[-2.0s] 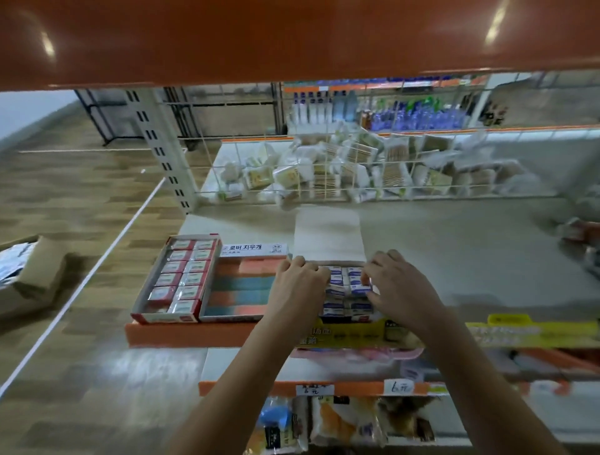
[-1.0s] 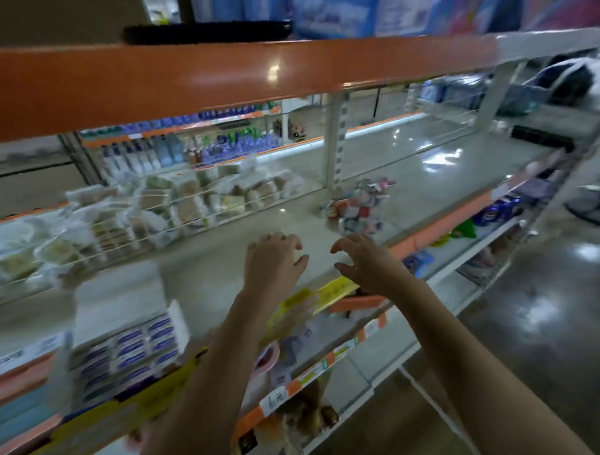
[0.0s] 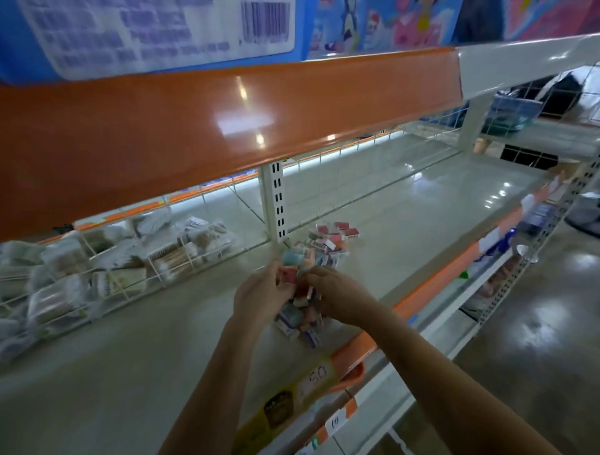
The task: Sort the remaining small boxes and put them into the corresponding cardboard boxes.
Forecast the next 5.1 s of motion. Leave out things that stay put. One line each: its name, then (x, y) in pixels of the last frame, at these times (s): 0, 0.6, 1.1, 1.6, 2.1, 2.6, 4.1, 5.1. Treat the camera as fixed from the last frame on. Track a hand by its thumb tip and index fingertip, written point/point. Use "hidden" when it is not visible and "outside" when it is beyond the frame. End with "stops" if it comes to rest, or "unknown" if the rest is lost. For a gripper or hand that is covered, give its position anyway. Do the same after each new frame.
red and white boxed eraser: (289, 275) (294, 279) (247, 350) outside hidden hidden hidden hidden
red and white boxed eraser: hidden (330, 280) (279, 340) outside hidden hidden hidden hidden
left hand: (295, 280)/(288, 264) (299, 284)/(289, 269) (243, 359)/(238, 330) outside unknown
right hand: (311, 298)/(296, 280) (323, 290)/(316, 277) (283, 338)/(280, 327) outside unknown

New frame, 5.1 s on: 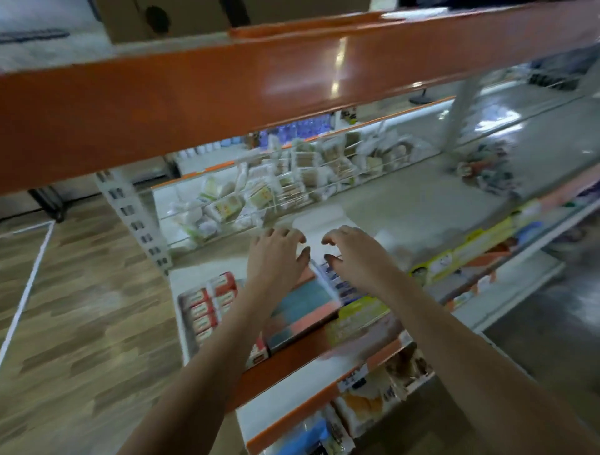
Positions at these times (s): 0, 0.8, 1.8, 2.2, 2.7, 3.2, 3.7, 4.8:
red and white boxed eraser: hidden hidden (490, 168) (498, 161) (511, 178) (490, 208) (445, 266) (229, 299)
teal eraser: hidden hidden (503, 160) (514, 156) (507, 169) (495, 197) (453, 241) (262, 280)
left hand: (307, 242)/(302, 234) (524, 193)/(513, 182) (494, 166)/(479, 152) (503, 156)/(486, 154) (502, 175)/(512, 171) (492, 214)/(485, 205) (451, 276)/(439, 259) (232, 310)/(223, 289)
right hand: (324, 251)/(321, 236) (548, 195)/(547, 182) (507, 158)/(501, 153) (521, 152)/(515, 153) (511, 165)/(505, 166) (497, 192)/(492, 190) (457, 245)/(447, 229) (266, 289)/(246, 272)

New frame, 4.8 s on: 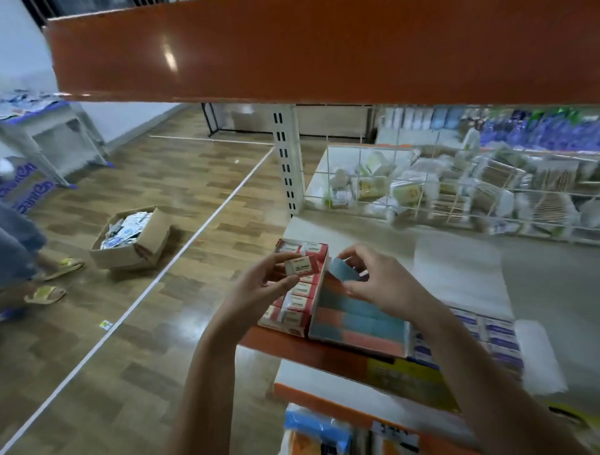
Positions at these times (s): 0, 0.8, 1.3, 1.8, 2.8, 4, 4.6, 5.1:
red and white boxed eraser: (301, 266) (280, 255) (282, 248) (288, 245) hidden hidden hidden hidden
teal eraser: (343, 271) (334, 283) hidden hidden hidden hidden hidden hidden
left hand: (298, 278)/(301, 255) (283, 263)/(289, 242) (282, 254)/(287, 238) (286, 245)/(287, 235) outside outside outside outside
right hand: (342, 281)/(335, 254) (336, 285)/(331, 267) (332, 282)/(331, 267) (307, 284)/(316, 266) outside outside outside outside

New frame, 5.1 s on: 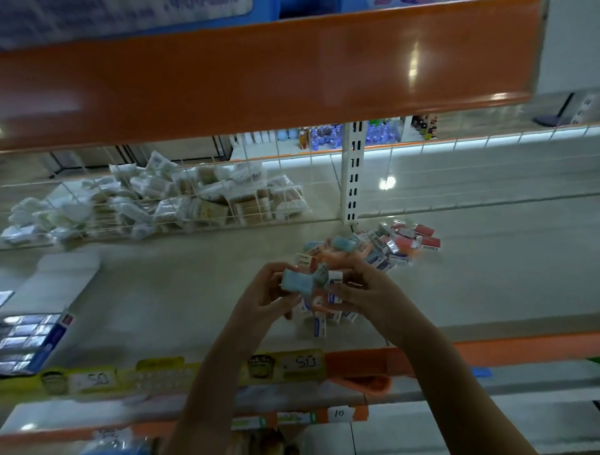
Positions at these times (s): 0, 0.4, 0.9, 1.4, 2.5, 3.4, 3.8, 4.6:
teal eraser: (297, 282) (189, 326) outside outside outside outside outside hidden
purple and white boxed eraser: (322, 276) (241, 308) (0, 384) outside outside hidden hidden hidden
left hand: (302, 296)/(298, 275) (206, 332)/(200, 315) outside outside outside outside (102, 347)/(125, 324) (304, 279)/(303, 273)
right hand: (329, 286)/(323, 267) (242, 323)/(238, 303) (8, 396)/outside outside outside outside/(5, 312) (121, 359)/(143, 333) (314, 304)/(327, 292)

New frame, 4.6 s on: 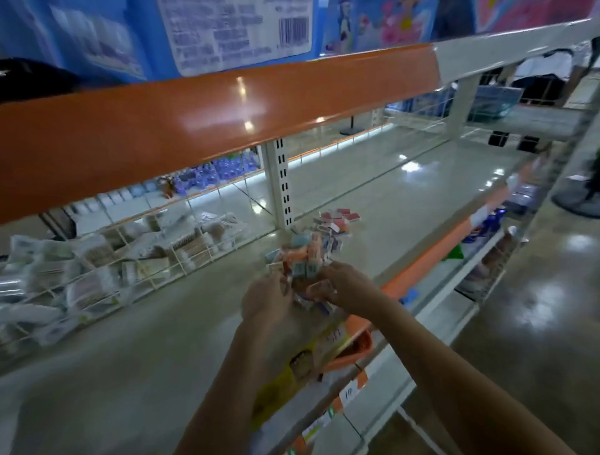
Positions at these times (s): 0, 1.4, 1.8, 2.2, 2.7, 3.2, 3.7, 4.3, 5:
purple and white boxed eraser: (278, 275) (257, 338) outside outside outside outside outside outside hidden
orange eraser: (319, 288) (280, 316) outside outside outside outside outside outside outside
left hand: (291, 279)/(282, 279) (263, 345)/(252, 327) outside outside outside outside outside outside outside
right hand: (314, 291)/(315, 279) (278, 303)/(277, 315) outside outside outside outside outside outside outside

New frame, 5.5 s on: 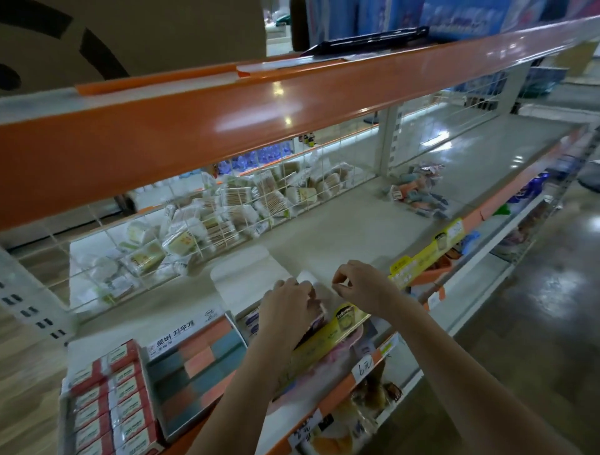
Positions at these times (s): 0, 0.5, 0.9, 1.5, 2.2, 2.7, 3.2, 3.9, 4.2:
teal eraser: hidden hidden hidden hidden (401, 181) (425, 173) (432, 202) (355, 312) (275, 332)
red and white boxed eraser: hidden hidden hidden hidden (435, 166) (445, 159) (436, 190) (358, 284) (290, 289)
left hand: (315, 293)/(310, 287) (446, 242)/(434, 228) (491, 206)/(474, 197) (430, 181)/(420, 177) (405, 182)/(394, 176) (429, 184)/(423, 170) (432, 213)/(433, 196) (357, 328)/(350, 305) (280, 349)/(269, 326)
right hand: (332, 280)/(334, 280) (455, 256)/(452, 243) (504, 220)/(499, 208) (454, 185)/(446, 177) (438, 169)/(433, 165) (446, 159)/(444, 158) (431, 183)/(435, 189) (367, 299)/(354, 285) (297, 302)/(285, 288)

